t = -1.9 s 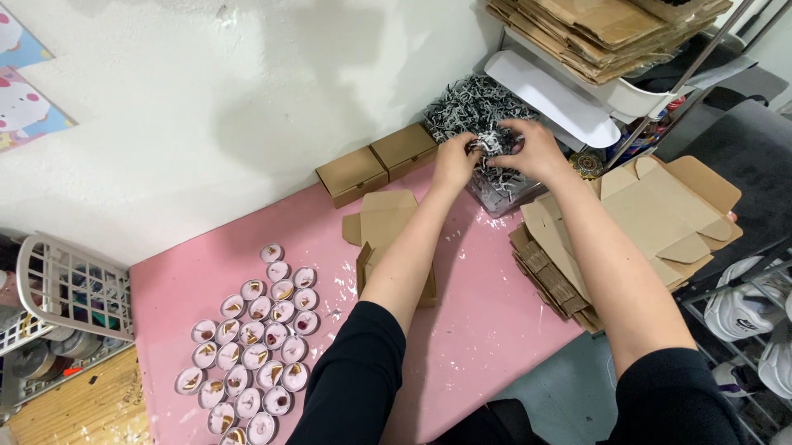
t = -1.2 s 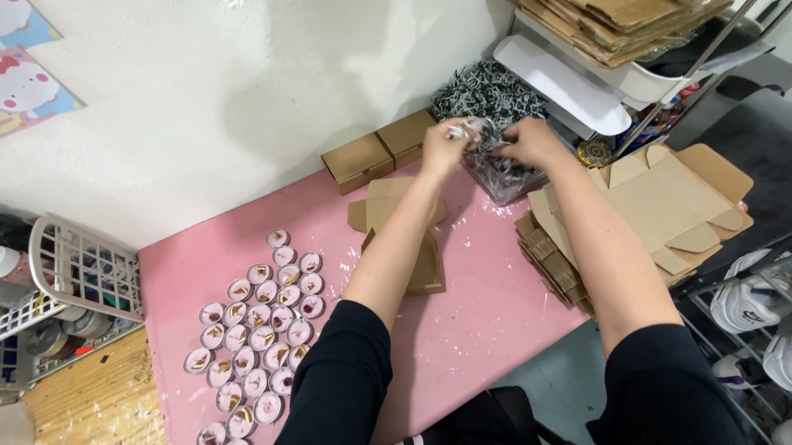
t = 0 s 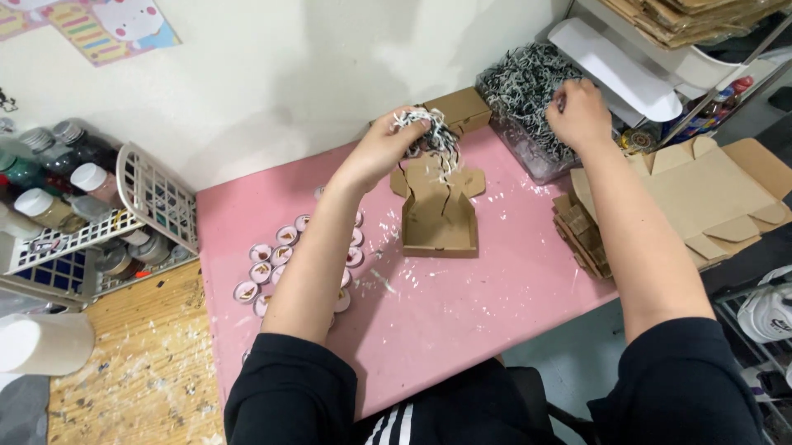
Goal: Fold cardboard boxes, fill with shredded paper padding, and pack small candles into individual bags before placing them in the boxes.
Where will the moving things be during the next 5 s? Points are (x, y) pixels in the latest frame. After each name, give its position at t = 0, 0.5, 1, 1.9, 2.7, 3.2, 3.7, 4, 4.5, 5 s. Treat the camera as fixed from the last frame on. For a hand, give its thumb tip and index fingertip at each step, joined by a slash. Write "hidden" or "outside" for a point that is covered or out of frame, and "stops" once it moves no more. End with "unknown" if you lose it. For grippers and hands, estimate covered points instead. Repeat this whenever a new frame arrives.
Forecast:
handful of shredded paper: (428, 132) (454, 170) (442, 207) (444, 227) (434, 223) (437, 226) (446, 229) (452, 236) (447, 226) (441, 220)
left hand: (426, 123)/(433, 120) (452, 174)/(452, 155) (424, 225)/(430, 186) (431, 248)/(427, 235) (397, 218)/(401, 213) (412, 203)/(409, 204) (439, 247)/(433, 244) (441, 232)/(438, 221) (458, 257)/(444, 251) (457, 254)/(442, 243)
right hand: (553, 103)/(559, 99) (458, 193)/(451, 163) (455, 213)/(442, 193) (464, 219)/(449, 214) (453, 237)/(446, 226) (458, 241)/(447, 231) (464, 226)/(451, 217) (484, 223)/(461, 228) (553, 135)/(544, 132) (540, 158)/(553, 141)

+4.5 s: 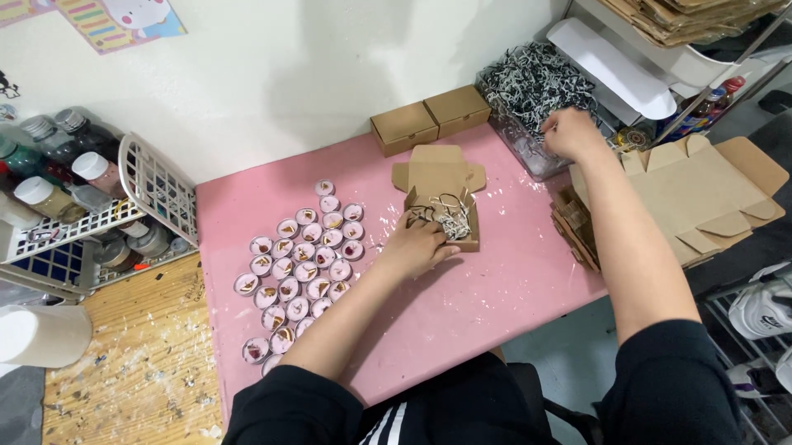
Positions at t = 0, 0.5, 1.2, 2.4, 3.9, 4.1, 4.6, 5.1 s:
brown cardboard box: (442, 208) (437, 202) (439, 208) (426, 209) stops
handful of shredded paper: (447, 219) (437, 208) (445, 215) (400, 215) stops
small clear plastic bag: hidden hidden (556, 131) (412, 231) (388, 228) (366, 193) (353, 168) (373, 221)
pink tealight candle with dark red flower: (353, 250) (353, 250) (353, 250) (353, 250) (353, 250) (353, 250) (352, 251) (395, 203)
left hand: (456, 250)/(442, 245) (456, 247)/(441, 236) (451, 234)/(443, 223) (395, 208)/(395, 196) (366, 203)/(365, 205) (344, 179)/(342, 175) (353, 180)/(347, 176) (361, 205)/(359, 199)
right hand: (550, 132)/(541, 129) (536, 155)/(549, 139) (552, 143)/(550, 115) (418, 207)/(415, 188) (411, 253)/(409, 257) (397, 263)/(386, 257) (355, 268)/(368, 244) (398, 223)/(400, 188)

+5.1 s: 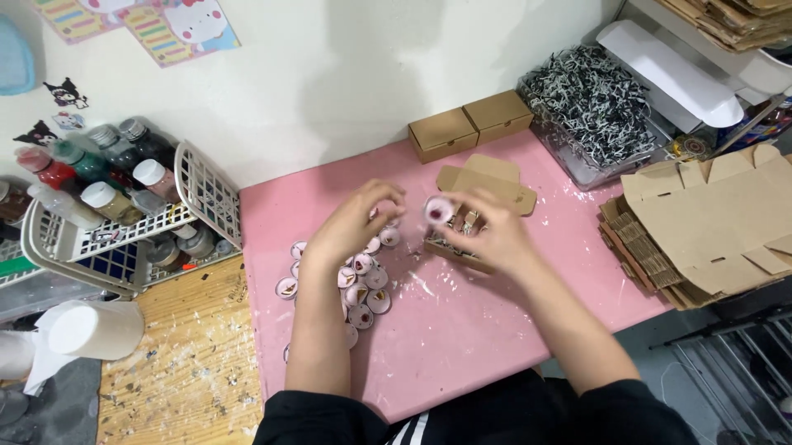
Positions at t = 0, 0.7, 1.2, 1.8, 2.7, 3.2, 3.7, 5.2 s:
brown cardboard box: (473, 220) (473, 220) (473, 220) (473, 220) (473, 220) (491, 218) (507, 218) (494, 218)
handful of shredded paper: (460, 237) (460, 237) (460, 237) (460, 237) (460, 237) (460, 237) (460, 237) (503, 221)
small clear plastic bag: (415, 229) (443, 277) (449, 256) (476, 212) (470, 230) (486, 233) (492, 234) (485, 223)
pink tealight candle with dark red flower: (438, 211) (452, 245) (450, 252) (477, 213) (471, 235) (489, 235) (495, 237) (485, 224)
left hand: (403, 212)/(400, 206) (442, 256)/(447, 252) (442, 230)/(443, 226) (442, 201)/(435, 192) (446, 224)/(434, 219) (495, 258)/(453, 208) (492, 269)/(462, 207) (482, 248)/(444, 207)
right hand: (440, 232)/(442, 196) (469, 244)/(443, 228) (472, 236)/(450, 210) (514, 217)/(508, 214) (495, 233)/(506, 231) (518, 219)/(520, 215) (529, 216)/(525, 214) (505, 236)/(519, 203)

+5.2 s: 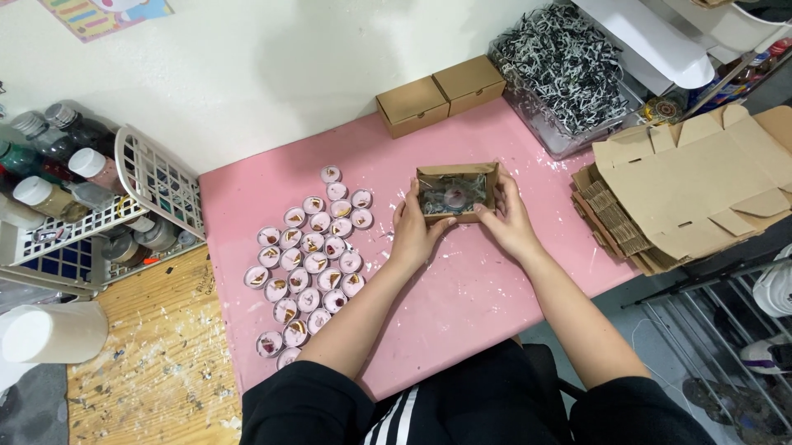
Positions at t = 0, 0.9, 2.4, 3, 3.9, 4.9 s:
brown cardboard box: (457, 194) (452, 195) (449, 193) (449, 187) (346, 112) (351, 110)
left hand: (454, 222)/(412, 181) (447, 206)/(409, 174) (422, 201)/(420, 189) (421, 202)/(413, 183) (340, 137)/(311, 105) (340, 130)/(314, 107)
right hand: (477, 208)/(490, 172) (480, 202)/(489, 171) (478, 199)/(476, 185) (482, 200)/(487, 169) (383, 126)/(377, 105) (389, 124)/(385, 96)

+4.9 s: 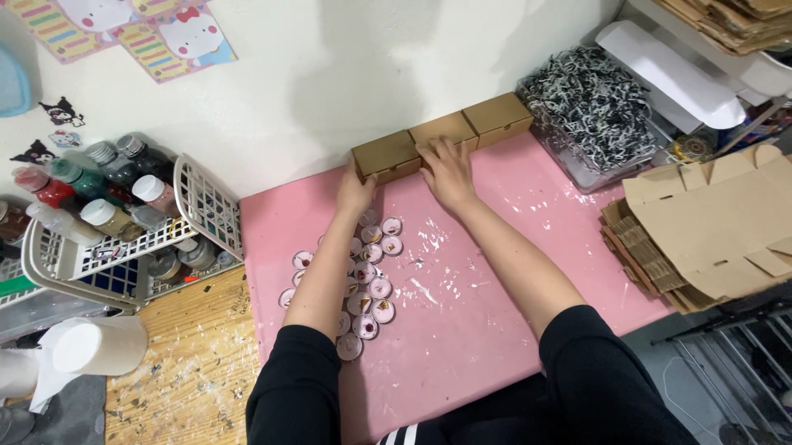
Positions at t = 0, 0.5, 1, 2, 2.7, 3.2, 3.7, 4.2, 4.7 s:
brown cardboard box blank: (718, 222) (718, 222) (754, 227) (504, 211) (483, 212) (487, 201) (486, 208) (489, 206) (476, 215)
left hand: (375, 175)/(351, 153) (508, 218)/(511, 190) (601, 254)/(607, 235) (464, 230)/(446, 203) (407, 223)/(421, 207) (412, 225)/(428, 205) (396, 225)/(420, 219) (423, 241)/(425, 212) (437, 234)/(427, 204)
right hand: (421, 171)/(419, 145) (569, 199)/(593, 180) (694, 213)/(691, 211) (473, 269)/(469, 260) (573, 213)/(559, 205) (568, 225)/(549, 204) (548, 258)/(548, 221) (554, 229)/(542, 224) (521, 258)/(537, 225)

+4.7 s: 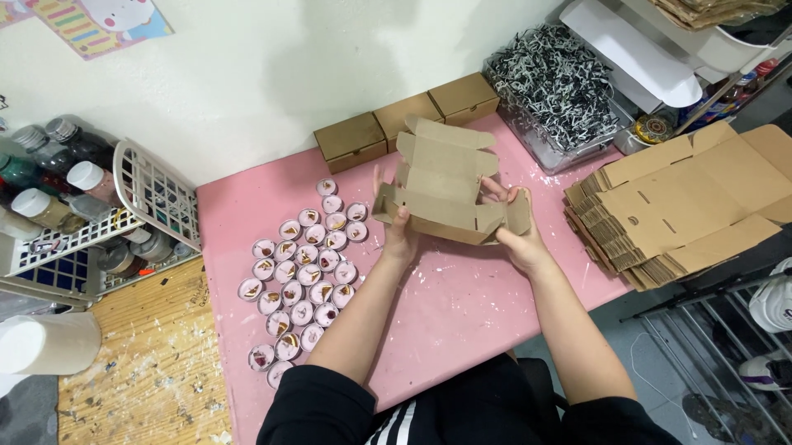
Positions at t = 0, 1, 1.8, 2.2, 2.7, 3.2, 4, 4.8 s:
brown cardboard box blank: (445, 189) (457, 186) (458, 209) (469, 214) (477, 211) (462, 213) (462, 235) (458, 209)
left hand: (406, 210)/(397, 180) (448, 223)/(393, 178) (467, 237)/(410, 186) (477, 246)/(423, 192) (462, 235)/(436, 179) (435, 199)/(428, 196) (437, 208)/(435, 194) (428, 197)/(435, 198)
right hand: (490, 232)/(505, 198) (498, 207)/(517, 183) (489, 208)/(483, 193) (491, 215)/(486, 204) (512, 205)/(517, 184) (496, 218)/(505, 191) (479, 217)/(494, 199) (489, 199)/(478, 196)

